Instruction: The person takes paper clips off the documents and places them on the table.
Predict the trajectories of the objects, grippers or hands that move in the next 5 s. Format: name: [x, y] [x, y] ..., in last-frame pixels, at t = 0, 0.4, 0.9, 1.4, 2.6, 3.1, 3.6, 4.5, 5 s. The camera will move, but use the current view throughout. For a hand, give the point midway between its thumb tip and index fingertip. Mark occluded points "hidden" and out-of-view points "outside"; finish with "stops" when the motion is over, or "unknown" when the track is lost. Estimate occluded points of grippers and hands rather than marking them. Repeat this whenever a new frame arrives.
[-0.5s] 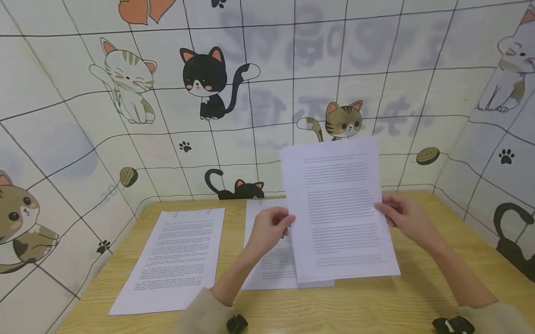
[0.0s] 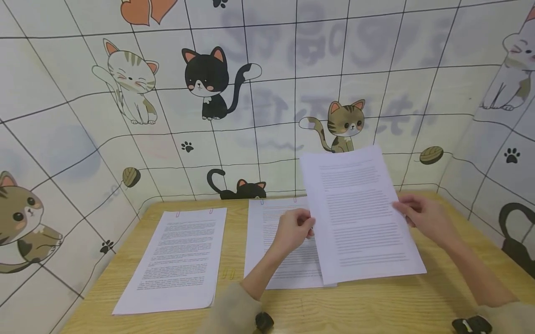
printed white document: [361, 215] [372, 218] [382, 224] [389, 233] [390, 238] stops
left hand: [318, 221] [330, 222] [341, 225] [344, 234] [347, 233] [342, 229] [332, 228] [299, 226] [277, 227]
right hand: [398, 204] [409, 208] [419, 212] [425, 219] unknown

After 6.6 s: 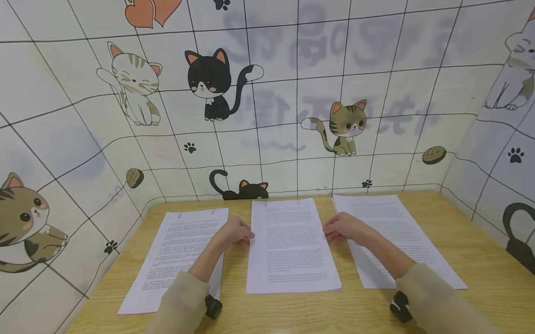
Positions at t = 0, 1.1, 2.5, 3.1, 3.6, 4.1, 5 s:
printed white document: [290, 244] [295, 251] [301, 240] [303, 239] [305, 240] [306, 244] [310, 256]
blue paper clip: [266, 204] [267, 208] [266, 182] [269, 179] [271, 180] [268, 186] [261, 207]
pink paper clip: [298, 202] [299, 201] [314, 176] [321, 175] [321, 176] [321, 178] [313, 190]
left hand: [256, 236] [258, 240] [265, 231] [266, 230] [269, 231] [266, 225] [260, 207]
right hand: [328, 232] [324, 232] [340, 229] [343, 228] [344, 229] [344, 228] [343, 233]

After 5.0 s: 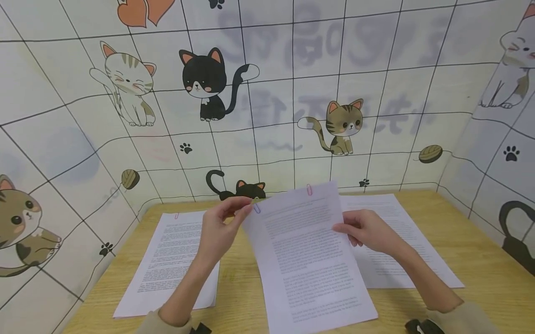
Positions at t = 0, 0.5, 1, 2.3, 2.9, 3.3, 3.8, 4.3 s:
blue paper clip: [257, 208] [255, 213] [254, 209] [239, 210] [239, 230] [238, 244] [232, 254] [229, 260]
left hand: [256, 208] [257, 211] [253, 207] [240, 208] [241, 229] [240, 240] [235, 252] [231, 256]

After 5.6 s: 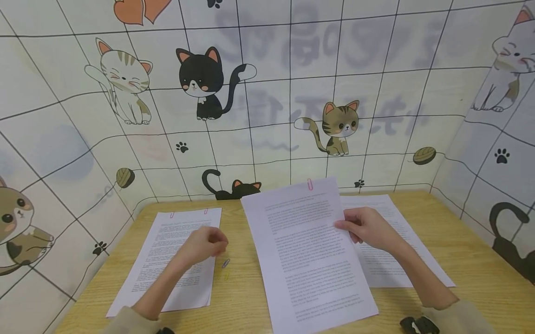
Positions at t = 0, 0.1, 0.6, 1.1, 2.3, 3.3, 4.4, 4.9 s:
pink paper clip: [310, 185] [311, 185] [310, 184] [309, 185] [306, 188] [303, 189] [294, 185] [290, 187]
left hand: [229, 246] [230, 244] [236, 225] [238, 210] [271, 192] [305, 185] [297, 183] [292, 185]

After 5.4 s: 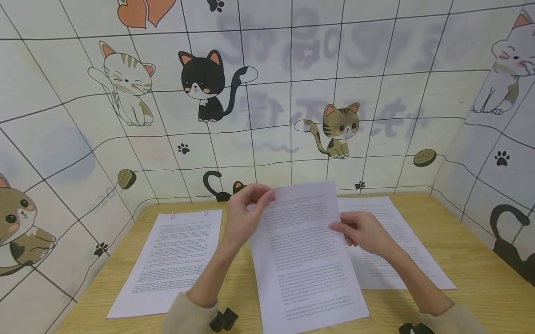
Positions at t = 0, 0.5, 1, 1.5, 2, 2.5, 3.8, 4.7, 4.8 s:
printed white document: [301, 255] [302, 255] [302, 254] [302, 254] [301, 254] [301, 254] [302, 254] [300, 236] [300, 233]
pink paper clip: [274, 197] [263, 210] [252, 223] [241, 241] [236, 255] hidden [231, 265] stops
left hand: [277, 195] [267, 205] [255, 219] [245, 237] [240, 252] [237, 262] [241, 239] [260, 233] [261, 235]
right hand: [335, 231] [337, 231] [337, 230] [336, 230] [337, 231] [337, 231] [338, 231] [337, 219] [338, 218]

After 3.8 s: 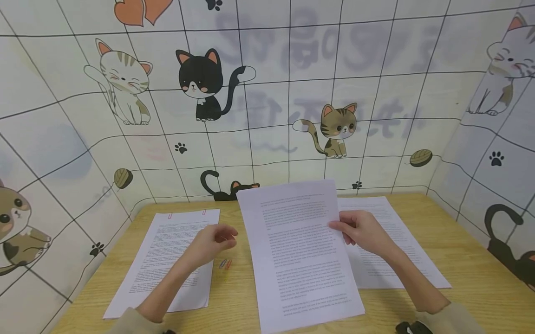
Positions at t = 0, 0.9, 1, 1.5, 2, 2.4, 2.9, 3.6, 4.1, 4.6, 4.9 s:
printed white document: [299, 253] [298, 236] [298, 233] [294, 228] [290, 225] [288, 223] [287, 231] [287, 239] stops
left hand: [239, 239] [258, 233] [259, 234] [257, 230] [253, 227] [253, 223] [253, 227] [255, 231] [253, 234] [250, 234] [247, 231]
right hand: [335, 231] [335, 219] [335, 217] [337, 220] [332, 227] [330, 224] [325, 226] [323, 233] [321, 235] [323, 234] [323, 226]

